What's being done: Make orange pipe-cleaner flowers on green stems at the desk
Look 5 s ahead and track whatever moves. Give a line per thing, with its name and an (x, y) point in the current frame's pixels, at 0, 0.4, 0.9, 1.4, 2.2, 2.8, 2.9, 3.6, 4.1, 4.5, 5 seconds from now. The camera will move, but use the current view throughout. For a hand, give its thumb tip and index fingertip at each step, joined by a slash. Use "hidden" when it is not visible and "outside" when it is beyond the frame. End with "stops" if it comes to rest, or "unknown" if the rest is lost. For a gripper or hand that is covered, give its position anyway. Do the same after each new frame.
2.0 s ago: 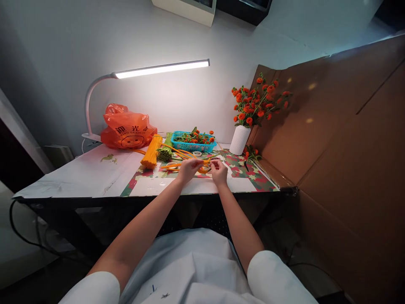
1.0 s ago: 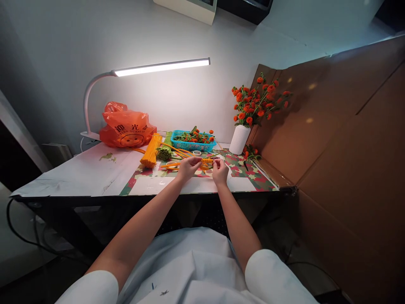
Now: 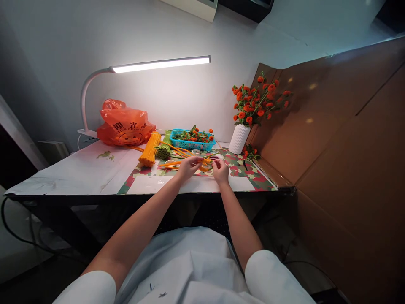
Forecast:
orange pipe-cleaner flower head: (207, 163) (205, 167) (201, 169) (203, 169) (204, 163) (204, 163) (204, 163) (206, 165) stops
right hand: (214, 161)/(212, 163) (210, 163)/(209, 165) (207, 167)/(204, 169) (209, 164)/(206, 167) (214, 163)/(211, 164) (211, 163)/(208, 164) (212, 163)/(209, 165) (213, 163)/(210, 165) (211, 163)/(209, 166) (210, 163)/(210, 162) (210, 164)/(207, 164)

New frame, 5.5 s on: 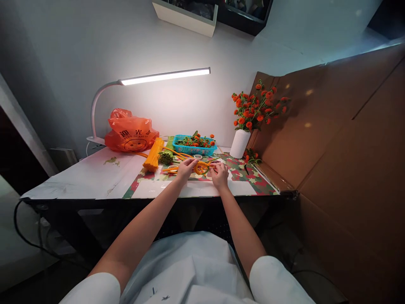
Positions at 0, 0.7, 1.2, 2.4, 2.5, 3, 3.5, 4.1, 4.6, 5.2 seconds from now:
orange pipe-cleaner flower head: (201, 167) (199, 165) (197, 164) (192, 169) (193, 169) (192, 166) (188, 165) (194, 167) stops
left hand: (200, 160)/(199, 161) (197, 158)/(199, 161) (196, 159)/(197, 160) (187, 153)/(200, 161) (188, 154)/(198, 163) (191, 153)/(186, 163) (183, 150)/(181, 161) (196, 157)/(190, 167) (191, 154)/(189, 162) (194, 157)/(192, 159)
right hand: (211, 167)/(210, 167) (207, 170)/(205, 175) (204, 173)/(204, 179) (196, 167)/(198, 178) (199, 166)/(200, 177) (198, 168)/(201, 177) (193, 173)/(195, 182) (195, 168)/(195, 174) (198, 165)/(197, 172) (195, 167)/(194, 175)

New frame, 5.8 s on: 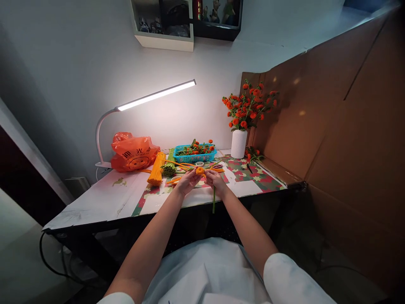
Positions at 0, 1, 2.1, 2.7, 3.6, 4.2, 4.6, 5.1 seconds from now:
green pipe-cleaner stem: (214, 195) (219, 162) hidden hidden hidden hidden hidden hidden
left hand: (198, 168)/(197, 167) (196, 167)/(196, 165) (203, 172)/(202, 173) (200, 172)/(198, 176) (200, 171)/(201, 169) (201, 169)/(202, 175) stops
right hand: (204, 170)/(205, 174) (200, 172)/(198, 173) (198, 176)/(198, 172) (201, 173)/(200, 174) (205, 172)/(202, 172) (205, 174)/(205, 175) (202, 175)/(203, 173) (205, 173)/(204, 172)

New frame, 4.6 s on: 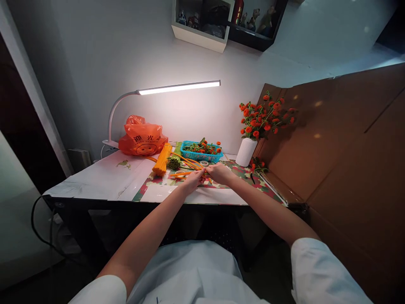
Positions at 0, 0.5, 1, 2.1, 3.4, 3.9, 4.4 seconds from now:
green pipe-cleaner stem: hidden hidden (227, 185) (210, 190) (214, 187) (216, 189) (217, 186)
left hand: (207, 167)/(207, 175) (207, 168)/(208, 173) (211, 175)/(214, 173) (209, 172)/(210, 167) (210, 172)/(208, 174) (210, 175)/(207, 177) (210, 172)/(208, 174)
right hand: (206, 175)/(208, 173) (210, 173)/(208, 172) (210, 176)/(212, 181) (208, 174)/(208, 176) (217, 169)/(214, 167) (205, 167)/(205, 171) (208, 176)/(209, 173)

